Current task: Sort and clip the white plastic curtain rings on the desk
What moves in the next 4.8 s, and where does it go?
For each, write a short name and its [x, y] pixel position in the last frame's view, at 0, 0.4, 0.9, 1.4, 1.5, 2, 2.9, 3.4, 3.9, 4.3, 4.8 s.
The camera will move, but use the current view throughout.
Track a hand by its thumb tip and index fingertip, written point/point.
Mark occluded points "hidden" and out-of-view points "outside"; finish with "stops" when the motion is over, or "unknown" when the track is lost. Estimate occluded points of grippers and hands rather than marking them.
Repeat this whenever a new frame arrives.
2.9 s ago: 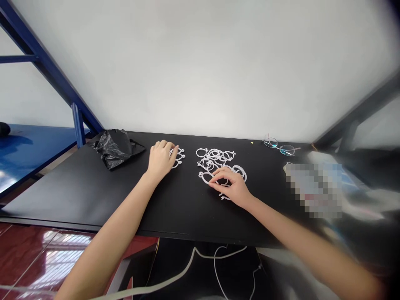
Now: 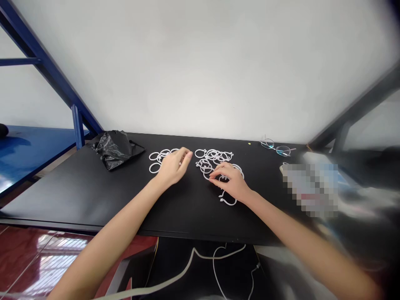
left hand: [191, 153]/[190, 159] [205, 161]/[218, 170] [209, 168]/[209, 184] [208, 188]/[202, 193] [210, 188]/[203, 193] [180, 149]/[174, 147] [208, 169]/[201, 174] [213, 173]/[211, 183] [211, 177]/[207, 187] stops
right hand: [211, 178]/[211, 179] [207, 183]/[206, 184] [213, 181]/[210, 177] [208, 198]/[206, 201] [209, 197]/[207, 200] [208, 183]/[205, 172] [214, 178]/[212, 182] [215, 182]/[211, 179] [212, 184]/[210, 186] [211, 186]/[209, 189] [211, 186]/[207, 188]

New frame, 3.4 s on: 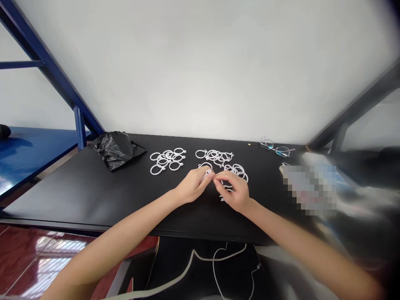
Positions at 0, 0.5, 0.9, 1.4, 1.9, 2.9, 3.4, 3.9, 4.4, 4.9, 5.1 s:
white plastic curtain ring: [206, 167] [206, 167] [206, 167] [206, 167] [206, 167] [211, 171] [215, 180] [210, 181] [192, 163] [186, 169] [186, 169]
left hand: [214, 173]/[212, 182] [212, 177]/[208, 187] [211, 180]/[206, 188] [210, 179]/[206, 187] [189, 152]/[184, 154] [208, 167]/[209, 158] [215, 181]/[212, 180] [208, 174]/[204, 181] [201, 163]/[196, 161] [191, 160]/[183, 160] [192, 159]/[189, 160]
right hand: [216, 182]/[212, 179] [212, 184]/[211, 185] [212, 186]/[210, 188] [212, 185]/[208, 187] [210, 181]/[206, 172] [212, 178]/[209, 181] [218, 183]/[214, 181] [215, 185]/[210, 184] [227, 167]/[225, 162] [225, 164]/[223, 162] [221, 159]/[219, 157]

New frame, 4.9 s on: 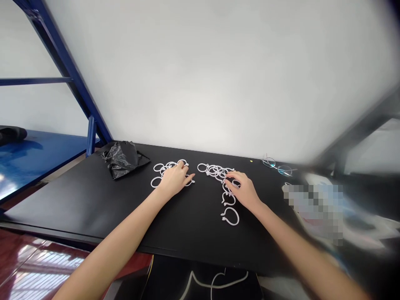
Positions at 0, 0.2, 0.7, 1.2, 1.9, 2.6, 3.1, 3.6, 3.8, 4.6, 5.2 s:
white plastic curtain ring: [202, 167] [202, 167] [202, 166] [206, 171] [205, 184] [207, 199] hidden hidden hidden hidden hidden
white plastic curtain ring: hidden hidden hidden hidden hidden hidden hidden [211, 176] [210, 183] [209, 196] [212, 198]
white plastic curtain ring: hidden hidden hidden hidden hidden hidden hidden [218, 177] [217, 181] [229, 179] [228, 178]
left hand: [193, 174]/[185, 173] [194, 173]/[191, 173] [201, 180]/[200, 183] [203, 175]/[201, 162] [206, 177]/[210, 178] [204, 192]/[206, 198] [188, 169]/[187, 168] [209, 183]/[210, 172] [213, 185]/[216, 178] [213, 187]/[210, 188] [211, 193]/[211, 190]
right hand: [226, 180]/[225, 178] [223, 175]/[220, 173] [201, 169]/[198, 163] [204, 166]/[202, 167] [211, 190]/[209, 191] [209, 204]/[205, 207] [213, 176]/[211, 168] [214, 180]/[215, 177] [214, 188]/[215, 185] [225, 178]/[227, 176] [224, 178]/[225, 176]

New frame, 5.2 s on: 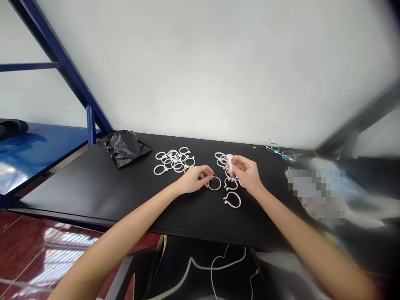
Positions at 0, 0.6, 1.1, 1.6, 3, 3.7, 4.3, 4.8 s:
white plastic curtain ring: [214, 183] [215, 184] [215, 184] [215, 184] [215, 184] [215, 169] [214, 173] [210, 176]
white plastic curtain ring: [230, 164] [223, 169] [217, 172] [218, 173] hidden hidden hidden hidden
left hand: [214, 178]/[213, 176] [215, 176]/[214, 173] [219, 174]/[226, 167] [221, 178]/[224, 171] [191, 159]/[189, 150] [215, 174]/[218, 163] [214, 173]/[216, 175] [208, 170]/[207, 180]
right hand: [226, 163]/[228, 162] [224, 166]/[226, 171] [213, 175]/[218, 184] [221, 169]/[219, 171] [216, 178]/[218, 170] [215, 176]/[214, 165] [214, 175]/[213, 175] [211, 179]/[211, 175]

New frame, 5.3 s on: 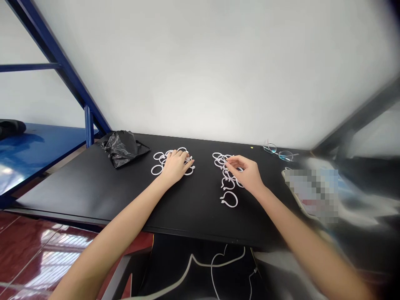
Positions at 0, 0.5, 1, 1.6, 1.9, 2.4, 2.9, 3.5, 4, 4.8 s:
white plastic curtain ring: [229, 198] [223, 198] [212, 170] [209, 172] [208, 179] hidden hidden hidden hidden hidden
white plastic curtain ring: [228, 182] hidden hidden hidden hidden [229, 183] [234, 194] [240, 204] [220, 199] [210, 176]
left hand: [192, 160]/[189, 159] [199, 160]/[201, 159] [214, 175]/[216, 178] [207, 171]/[210, 174] [206, 174]/[204, 184] [197, 158]/[191, 165] [197, 161]/[194, 165] [207, 169]/[206, 173] [208, 169]/[207, 174] [207, 172]/[208, 173]
right hand: [225, 165]/[226, 164] [221, 193]/[224, 195] [212, 173]/[212, 176] [210, 175]/[210, 177] [209, 180]/[206, 184] [225, 185]/[223, 177] [223, 183]/[219, 183] [233, 199]/[236, 194] [214, 196]/[218, 198] [210, 180]/[208, 180]

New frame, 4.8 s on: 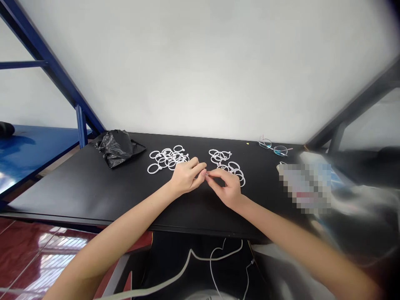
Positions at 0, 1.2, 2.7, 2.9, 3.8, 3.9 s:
white plastic curtain ring: [207, 172] [195, 166] hidden hidden hidden hidden
white plastic curtain ring: [223, 168] [222, 171] [205, 173] [207, 174] [201, 169] [197, 169]
left hand: [204, 169]/[205, 170] [197, 160]/[193, 159] [204, 170]/[207, 177] [205, 175]/[209, 178] [203, 165]/[200, 170] [202, 163]/[195, 165]
right hand: [207, 177]/[205, 177] [222, 178]/[223, 176] [207, 176]/[207, 177] [207, 178]/[207, 180] [215, 167]/[213, 164] [221, 164]/[219, 161]

